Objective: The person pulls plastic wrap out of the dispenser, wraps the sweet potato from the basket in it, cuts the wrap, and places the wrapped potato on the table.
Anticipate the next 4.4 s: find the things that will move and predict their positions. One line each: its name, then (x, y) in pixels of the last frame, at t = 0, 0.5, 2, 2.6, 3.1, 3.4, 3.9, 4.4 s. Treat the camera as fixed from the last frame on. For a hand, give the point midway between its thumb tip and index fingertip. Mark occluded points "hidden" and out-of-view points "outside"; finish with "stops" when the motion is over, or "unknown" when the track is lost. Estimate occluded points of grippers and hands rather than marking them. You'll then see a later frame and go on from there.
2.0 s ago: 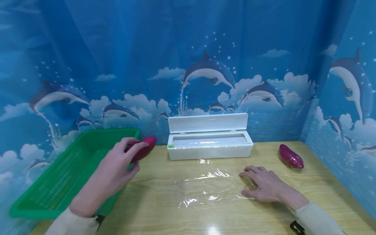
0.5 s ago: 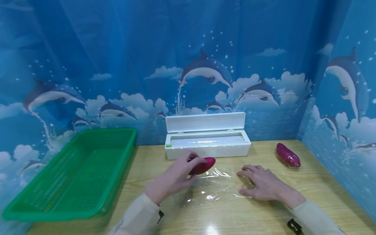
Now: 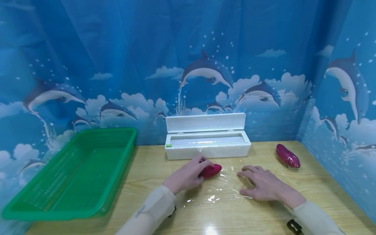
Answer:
clear plastic wrap sheet: (211, 183) (211, 183) (209, 179) (209, 177) (208, 169) (207, 166) stops
left hand: (208, 172) (202, 171) (169, 196) (171, 187) (172, 165) (172, 159) (169, 158) (182, 155)
right hand: (238, 184) (242, 177) (251, 198) (249, 189) (246, 164) (241, 159) stops

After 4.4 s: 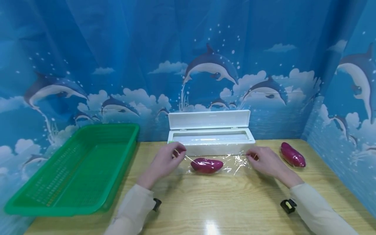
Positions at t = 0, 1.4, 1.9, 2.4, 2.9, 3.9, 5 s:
left hand: (184, 152) (199, 163) (200, 160) (189, 151) (172, 140) stops
right hand: (246, 157) (215, 162) (212, 159) (218, 159) (208, 147) (174, 141) (173, 144)

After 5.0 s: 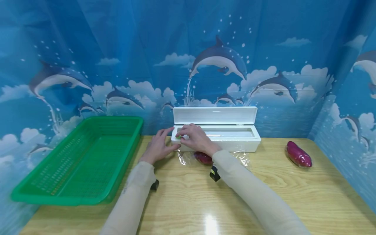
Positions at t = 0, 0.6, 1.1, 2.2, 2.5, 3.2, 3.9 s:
green cutter slider: (179, 136) (189, 136) (208, 136) (209, 136) (209, 136) (214, 136) (236, 137)
right hand: (177, 139) (187, 139) (206, 140) (206, 140) (206, 140) (213, 140) (234, 140)

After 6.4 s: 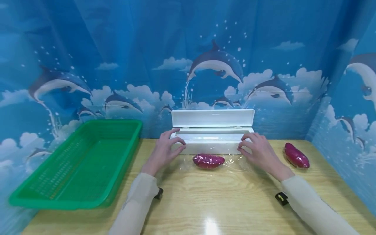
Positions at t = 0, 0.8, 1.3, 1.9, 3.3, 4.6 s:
purple sweet potato: (209, 161) (210, 169) (213, 171) (211, 172) (211, 170) (215, 172)
clear plastic wrap sheet: (212, 161) (217, 171) (223, 173) (218, 170) (211, 170) (215, 172)
left hand: (185, 145) (199, 161) (213, 171) (210, 168) (205, 166) (205, 158)
right hand: (239, 151) (239, 168) (242, 178) (227, 164) (211, 171) (218, 171)

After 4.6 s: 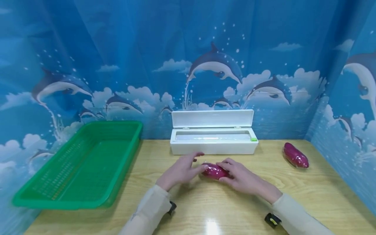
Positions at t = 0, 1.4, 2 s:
purple sweet potato: (215, 172) (275, 150) (275, 151)
clear plastic wrap sheet: (215, 172) (275, 150) (275, 151)
left hand: (205, 158) (194, 147) (194, 148)
right hand: (218, 171) (277, 152) (279, 155)

